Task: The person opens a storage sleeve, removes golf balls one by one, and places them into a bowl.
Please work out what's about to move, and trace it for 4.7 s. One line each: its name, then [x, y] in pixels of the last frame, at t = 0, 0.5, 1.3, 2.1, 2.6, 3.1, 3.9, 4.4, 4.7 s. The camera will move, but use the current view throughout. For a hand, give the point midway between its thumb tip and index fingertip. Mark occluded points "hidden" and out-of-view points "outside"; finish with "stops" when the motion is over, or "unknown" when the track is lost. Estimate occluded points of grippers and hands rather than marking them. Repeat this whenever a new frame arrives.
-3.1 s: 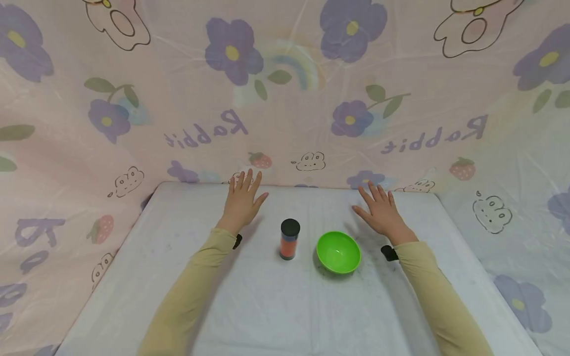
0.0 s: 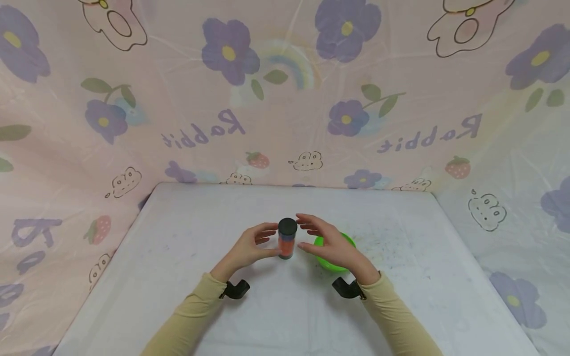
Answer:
clear plastic sleeve: [287, 240] [286, 240] [286, 241] [290, 240] [287, 246] [283, 252] [286, 255] stops
black sleeve cap: [288, 226] [288, 226] [288, 227] [300, 231] [304, 237] [303, 244] stops
blue golf ball: [287, 235] [287, 235] [287, 236] [292, 236] [295, 241] [293, 248] [296, 252] stops
orange golf ball: [286, 244] [286, 244] [285, 245] [286, 242] [283, 249] [279, 255] [281, 258] stops
orange golf ball: [285, 251] [285, 251] [285, 252] [280, 248] [272, 253] [266, 257] [268, 260] stops
left hand: [282, 240] [287, 242] [289, 241] [292, 244] [290, 250] [284, 257] [287, 261] stops
right hand: [300, 232] [295, 230] [287, 231] [299, 235] [301, 240] [303, 248] [305, 251] stops

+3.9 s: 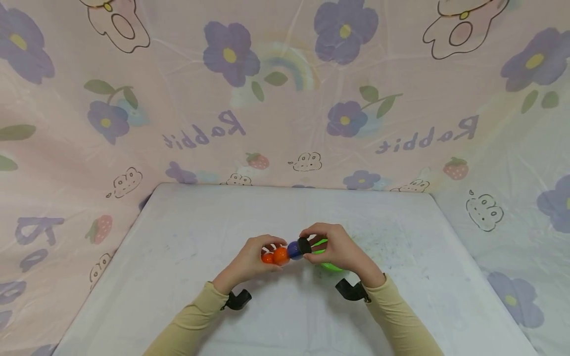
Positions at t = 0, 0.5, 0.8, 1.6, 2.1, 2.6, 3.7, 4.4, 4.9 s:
clear plastic sleeve: [285, 253] [286, 254] [284, 256] [273, 251] [264, 249] [261, 245] [261, 245] [264, 245] [272, 240]
black sleeve cap: [305, 245] [305, 246] [304, 247] [299, 237] [296, 239] [287, 250] [276, 253] stops
blue golf ball: [295, 250] [296, 250] [295, 252] [283, 246] [273, 243] [270, 239] [269, 238] [273, 239] [282, 235]
orange golf ball: [281, 256] [282, 256] [281, 259] [270, 254] [260, 253] [257, 248] [257, 248] [260, 248] [268, 243]
orange golf ball: [268, 258] [269, 259] [268, 261] [256, 258] [248, 257] [245, 254] [246, 253] [248, 253] [255, 247]
left hand: [286, 260] [287, 261] [286, 261] [276, 255] [265, 254] [263, 250] [262, 250] [266, 250] [273, 246]
right hand: [305, 250] [307, 250] [308, 250] [303, 233] [296, 235] [287, 247] [280, 252] [285, 250] [307, 240]

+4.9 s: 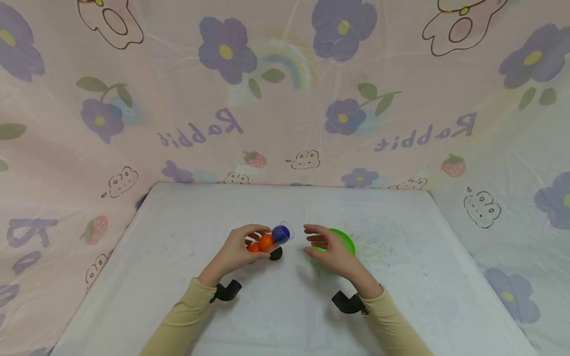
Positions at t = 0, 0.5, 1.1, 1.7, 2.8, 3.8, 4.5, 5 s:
clear plastic sleeve: [271, 239] [285, 237] [299, 235] [301, 235] [300, 236] [299, 236] stops
blue golf ball: [281, 234] [297, 232] [311, 232] [315, 234] [312, 237] [320, 237] stops
orange golf ball: [266, 242] [282, 238] [294, 236] [297, 236] [294, 236] [302, 236] [298, 238] [291, 239]
orange golf ball: [254, 247] [268, 241] [281, 238] [284, 235] [282, 234] [285, 235] [282, 236] [278, 238]
left hand: [272, 245] [288, 241] [300, 239] [303, 239] [299, 240] stops
right hand: [306, 239] [316, 237] [321, 233] [325, 235] [322, 239] stops

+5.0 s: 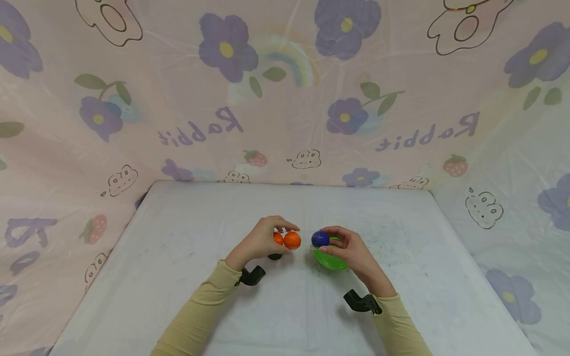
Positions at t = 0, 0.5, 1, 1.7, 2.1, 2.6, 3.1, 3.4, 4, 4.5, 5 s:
blue golf ball: [321, 239] [322, 238] [326, 233] [333, 234] [333, 238] [331, 242] [327, 249] [325, 252] stops
right hand: [324, 242] [325, 239] [330, 236] [336, 236] [338, 240] [335, 245] [330, 250] [327, 254] [331, 249] [334, 244] [333, 242]

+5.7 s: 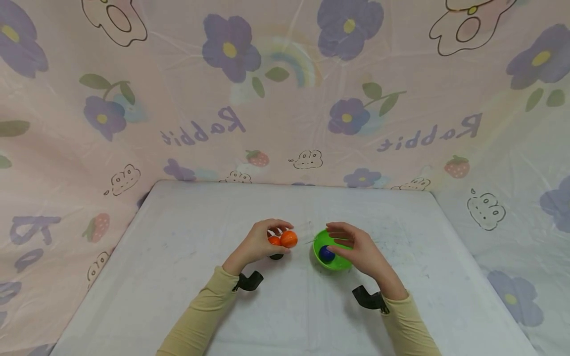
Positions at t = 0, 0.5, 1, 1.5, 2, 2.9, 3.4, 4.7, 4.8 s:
orange golf ball: [289, 239] [289, 241] [291, 244] [291, 239] [290, 237] [292, 236] [291, 236] [316, 238] [316, 239]
orange golf ball: [275, 241] [275, 243] [276, 244] [276, 239] [275, 237] [277, 234] [276, 234] [299, 238] [299, 238]
right hand: [330, 239] [320, 238] stops

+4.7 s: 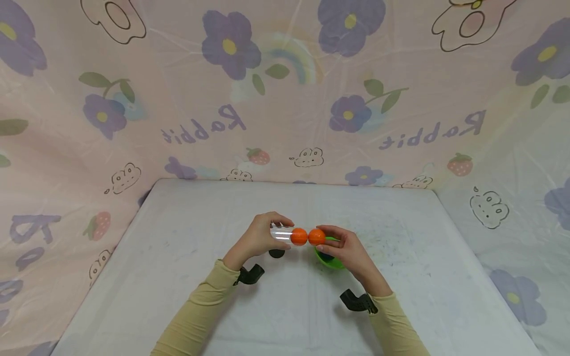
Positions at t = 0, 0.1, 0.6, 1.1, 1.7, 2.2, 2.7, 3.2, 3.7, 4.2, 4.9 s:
orange golf ball: [317, 236] [317, 237] [318, 239] [319, 238] [330, 233] [336, 234] [337, 239] [336, 246] [333, 252] [331, 255] [327, 254]
orange golf ball: [299, 236] [299, 236] [300, 238] [295, 237] [271, 235] stops
right hand: [320, 239] [320, 239] [321, 241] [323, 240] [334, 235] [341, 236] [341, 242] [339, 248] [335, 256] [334, 258] [334, 252]

